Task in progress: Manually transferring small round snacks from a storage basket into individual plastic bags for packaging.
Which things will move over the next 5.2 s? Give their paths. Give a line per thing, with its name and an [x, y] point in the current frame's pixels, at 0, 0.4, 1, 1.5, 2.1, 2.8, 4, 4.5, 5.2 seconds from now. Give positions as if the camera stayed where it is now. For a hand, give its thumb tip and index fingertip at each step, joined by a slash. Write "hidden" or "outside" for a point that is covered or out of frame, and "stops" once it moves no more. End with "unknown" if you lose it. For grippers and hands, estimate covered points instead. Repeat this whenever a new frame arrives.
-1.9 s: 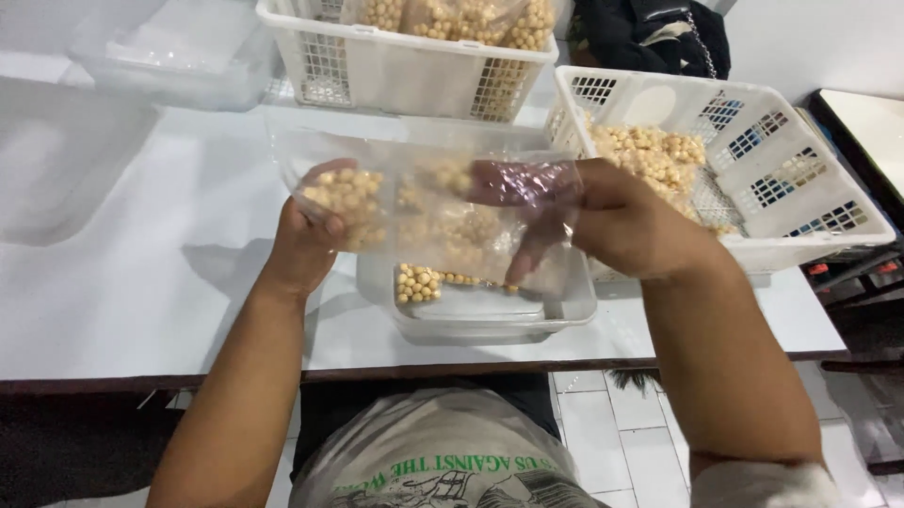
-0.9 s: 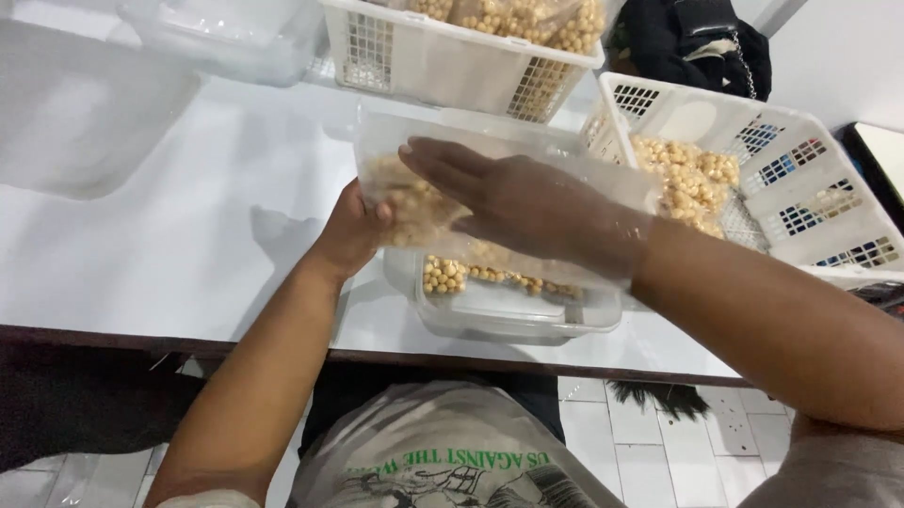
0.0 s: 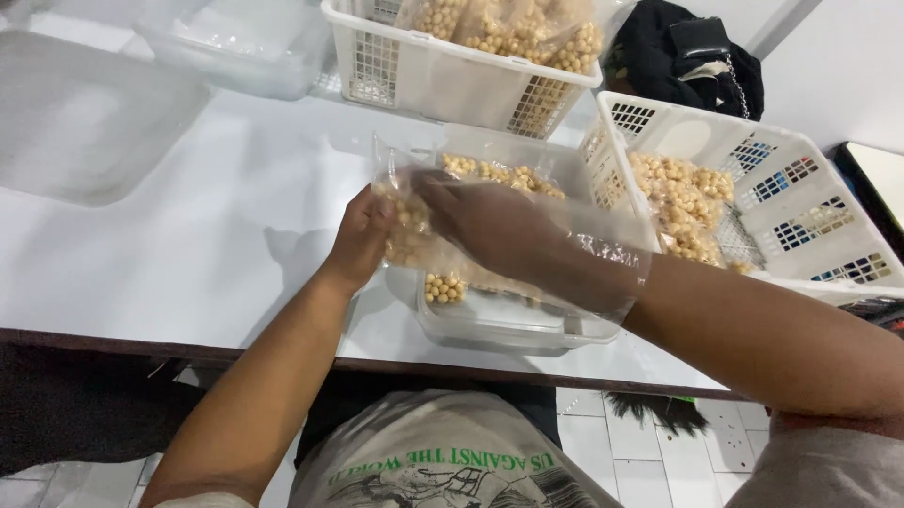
large clear plastic bag holding snack packets: [508, 233] [506, 237] [476, 205] [412, 126] [444, 174] [488, 210] [498, 213] [499, 213] [505, 212]
small packet of round snacks: [445, 288] [445, 288] [445, 288] [448, 276] [606, 198] [446, 186] [418, 190] [425, 188] [426, 182]
left hand: [385, 204]/[403, 206] [397, 202]/[424, 175] [351, 176]/[394, 153] [292, 150]/[325, 127] [311, 157]/[356, 134] [371, 183]/[408, 158] [393, 188]/[424, 181] [390, 188]/[420, 175] [405, 191]/[427, 179]
right hand: [440, 225]/[406, 178] [439, 230]/[392, 189] [509, 238]/[456, 217] [460, 298]/[462, 261] [604, 224]/[623, 190] [491, 203]/[466, 158] [464, 224]/[412, 180] [476, 226]/[456, 213] [477, 215]/[454, 193]

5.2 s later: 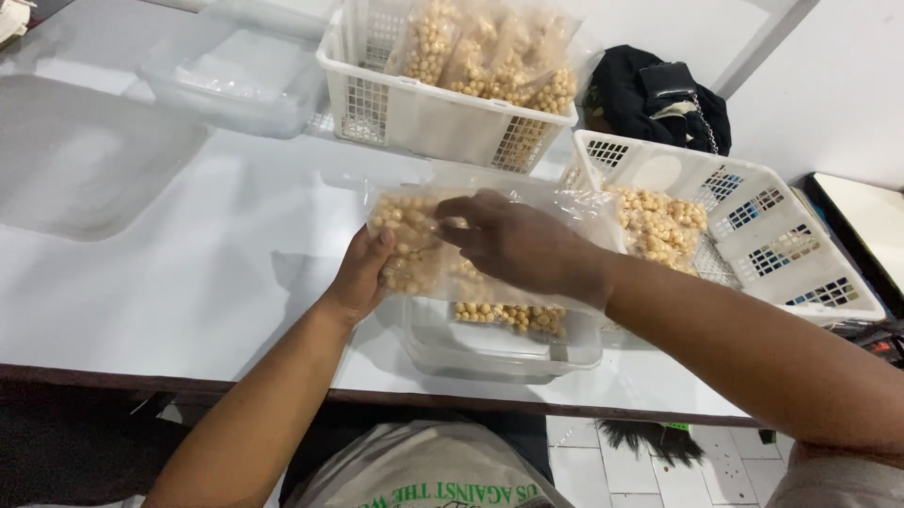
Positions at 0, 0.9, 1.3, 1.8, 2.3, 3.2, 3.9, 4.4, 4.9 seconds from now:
large clear plastic bag holding snack packets: [489, 246] [490, 251] [487, 253] [482, 246] [479, 239] [479, 226] [470, 224] [496, 271] [503, 273]
left hand: [394, 227]/[415, 215] [399, 251]/[414, 195] [385, 233]/[409, 198] [384, 221]/[410, 210] [374, 219]/[407, 216] [381, 227]/[404, 208] [335, 211]/[387, 197] [386, 237]/[421, 203] [393, 239]/[418, 197]
right hand: [462, 249]/[439, 229] [459, 273]/[417, 231] [460, 268]/[418, 217] [457, 282]/[416, 283] [452, 266]/[413, 257] [466, 222]/[417, 201] [556, 239]/[502, 209] [468, 263]/[408, 229] [448, 265]/[426, 239]

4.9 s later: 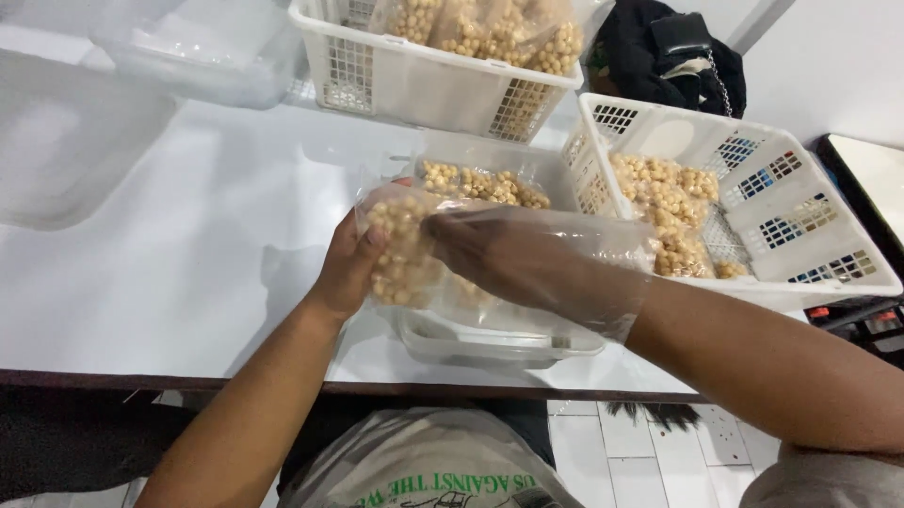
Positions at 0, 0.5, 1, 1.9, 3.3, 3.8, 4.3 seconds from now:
large clear plastic bag holding snack packets: [501, 261] [503, 251] [496, 253] [484, 238] [481, 234] [476, 242] [490, 217]
left hand: [379, 227]/[407, 176] [388, 226]/[401, 179] [384, 231]/[397, 177] [368, 221]/[381, 166] [360, 214]/[381, 164] [367, 216]/[379, 167] [394, 231]/[387, 177]
right hand: [442, 253]/[417, 225] [461, 261]/[408, 194] [455, 270]/[408, 216] [454, 256]/[402, 209] [451, 241]/[401, 205] [438, 255]/[382, 207] [440, 218]/[398, 187]

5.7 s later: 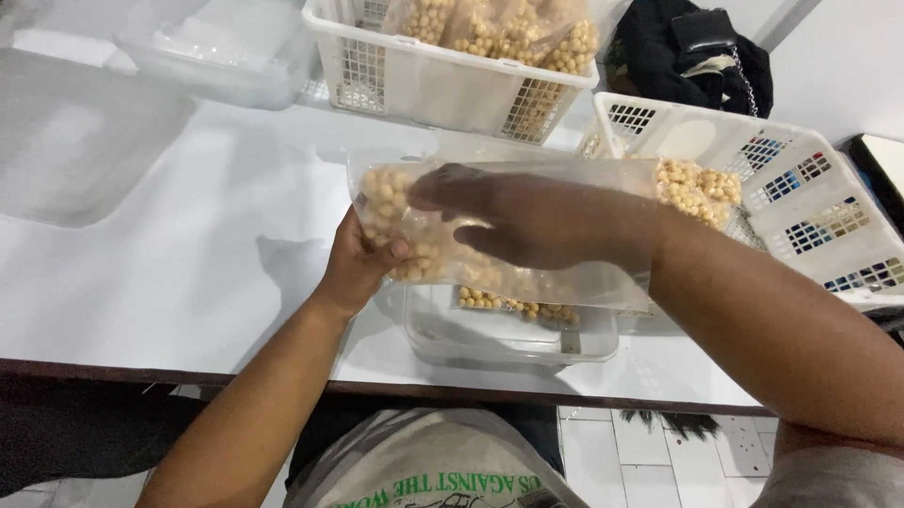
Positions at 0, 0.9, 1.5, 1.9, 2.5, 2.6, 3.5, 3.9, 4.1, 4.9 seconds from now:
large clear plastic bag holding snack packets: [501, 226] [500, 224] [507, 237] [524, 255] [536, 273] [538, 280] [544, 266] [544, 266] [542, 266] [482, 218]
left hand: [409, 248]/[398, 188] [409, 242]/[400, 189] [415, 258]/[411, 201] [414, 260]/[419, 206] [421, 268]/[433, 220] [420, 268]/[433, 223] [427, 278]/[415, 179] [433, 286]/[417, 181] [427, 278]/[419, 180] [382, 225]/[376, 173]
right hand: [458, 234]/[404, 201] [474, 241]/[413, 221] [473, 237]/[415, 208] [484, 269]/[435, 221] [493, 290]/[431, 232] [499, 290]/[430, 247] [481, 260]/[423, 213] [488, 271]/[417, 223] [482, 279]/[413, 226] [524, 230]/[445, 174]

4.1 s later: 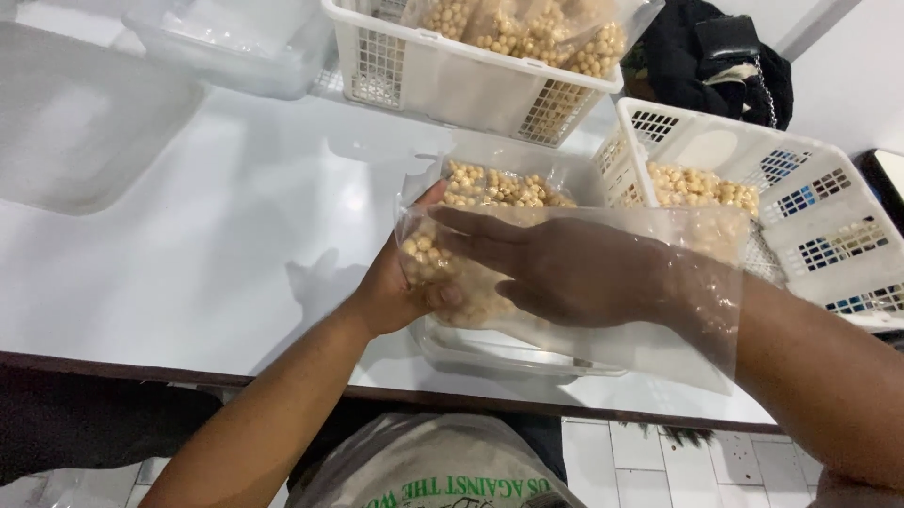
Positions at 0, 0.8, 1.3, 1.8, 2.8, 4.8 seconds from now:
large clear plastic bag holding snack packets: [568, 282] [508, 230] [430, 122] [456, 153] [507, 236] [545, 271]
small packet of round snacks: [497, 304] [497, 304] [498, 291] [662, 188] [447, 214] hidden
left hand: [449, 290]/[441, 186] [401, 230]/[395, 175] [333, 187]/[330, 152] [360, 202]/[356, 159] [403, 241]/[417, 181] [498, 333]/[499, 228]
right hand: [505, 292]/[437, 235] [561, 248]/[480, 186] [504, 318]/[494, 278] [644, 200]/[637, 202] [502, 265]/[450, 191] [504, 281]/[474, 280]

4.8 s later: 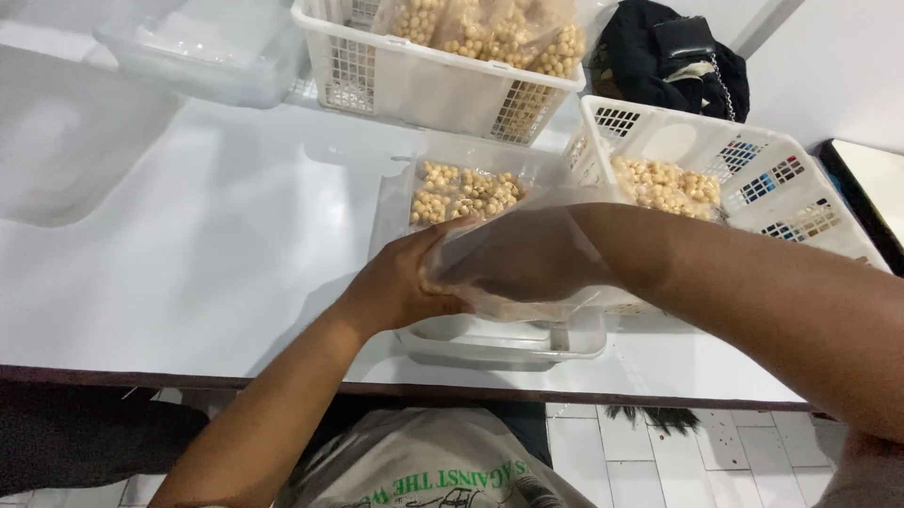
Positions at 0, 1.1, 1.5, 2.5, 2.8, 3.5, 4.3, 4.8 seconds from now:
large clear plastic bag holding snack packets: [520, 258] [539, 270] [503, 225] [451, 107] [398, 91] [394, 95] [470, 161] [487, 166]
small packet of round snacks: [518, 292] [518, 292] [518, 292] [518, 292] [518, 292] [509, 265] [475, 214] [438, 234]
left hand: [475, 317]/[472, 217] [490, 328]/[493, 249] [467, 282]/[462, 206] [342, 173]/[425, 178] [341, 163]/[386, 173] [331, 164]/[372, 171] [367, 199]/[381, 153] [385, 219]/[417, 174]
right hand: [484, 272]/[455, 273] [496, 300]/[438, 289] [583, 234]/[545, 245] unknown

